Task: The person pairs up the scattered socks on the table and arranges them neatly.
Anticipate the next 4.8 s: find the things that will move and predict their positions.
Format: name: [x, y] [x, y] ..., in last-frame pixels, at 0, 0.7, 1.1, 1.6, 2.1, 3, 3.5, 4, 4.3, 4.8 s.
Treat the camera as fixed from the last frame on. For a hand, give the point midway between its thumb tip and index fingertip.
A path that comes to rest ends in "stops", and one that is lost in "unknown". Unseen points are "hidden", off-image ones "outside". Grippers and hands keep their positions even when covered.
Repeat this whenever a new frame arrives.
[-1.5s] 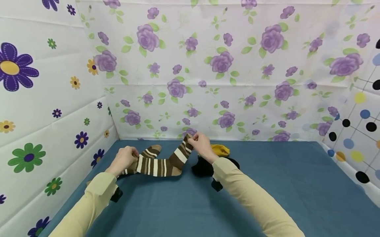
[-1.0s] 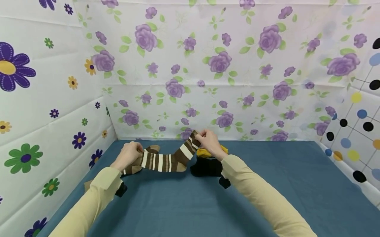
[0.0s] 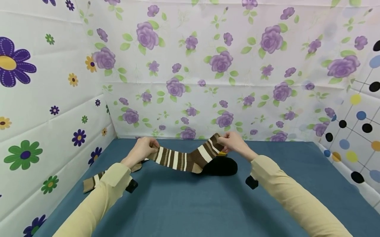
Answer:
brown and white striped sock: [187, 162] [198, 166] [206, 172] [213, 181] [218, 186] [217, 187] stops
left hand: [157, 147] [166, 151] [171, 156] [177, 164] [180, 170] [180, 176] [179, 178] [178, 173] [176, 170] [168, 166]
right hand: [218, 142] [233, 151] [240, 160] [248, 169] [254, 176] [253, 182] [254, 183] [252, 176] [248, 173] [234, 168]

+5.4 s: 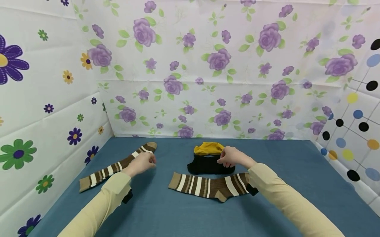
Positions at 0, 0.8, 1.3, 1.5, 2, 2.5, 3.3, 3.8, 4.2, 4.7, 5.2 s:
brown and white striped sock: [119, 166] [119, 166] [119, 166] [119, 166] [119, 166] [117, 163] [120, 162] [125, 163] [126, 164] [128, 166] [130, 170]
left hand: [155, 163] [137, 162] [127, 165] [121, 167] [114, 170] [115, 172] [117, 172] [118, 175] [118, 175] [120, 176] [122, 178]
right hand: [217, 161] [193, 158] [179, 160] [172, 161] [157, 165] [145, 167] [137, 167] [135, 165] [133, 168] [136, 170] [141, 172]

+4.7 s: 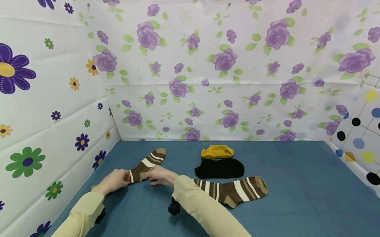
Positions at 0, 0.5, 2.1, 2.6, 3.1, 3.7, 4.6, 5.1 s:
brown and white striped sock: [132, 175] [134, 180] [135, 181] [135, 182] [135, 183] [136, 185] [146, 175] [157, 169]
right hand: [143, 174] [148, 176] [168, 164] [167, 161] [164, 155] [163, 151] [176, 141] [188, 137]

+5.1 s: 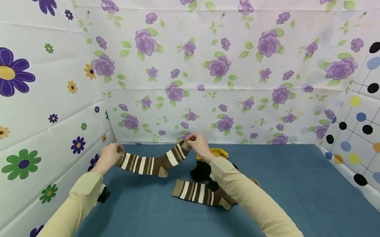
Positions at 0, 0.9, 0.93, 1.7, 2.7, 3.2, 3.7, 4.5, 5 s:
brown and white striped sock: [154, 166] [174, 160] [175, 160] [192, 162] [204, 172] [208, 179] [214, 186] [216, 192] [217, 193]
left hand: [122, 152] [142, 149] [142, 149] [159, 151] [168, 159] [173, 163] [177, 168] [179, 177] [179, 181]
right hand: [184, 140] [208, 138] [209, 138] [229, 144] [242, 154] [246, 162] [252, 168] [255, 175] [254, 179]

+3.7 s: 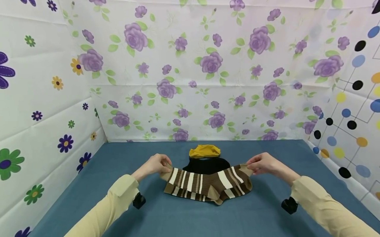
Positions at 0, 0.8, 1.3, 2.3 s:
left hand: [169, 166] [171, 175] [172, 178] [171, 174]
right hand: [243, 164] [246, 171] [245, 175] [245, 175]

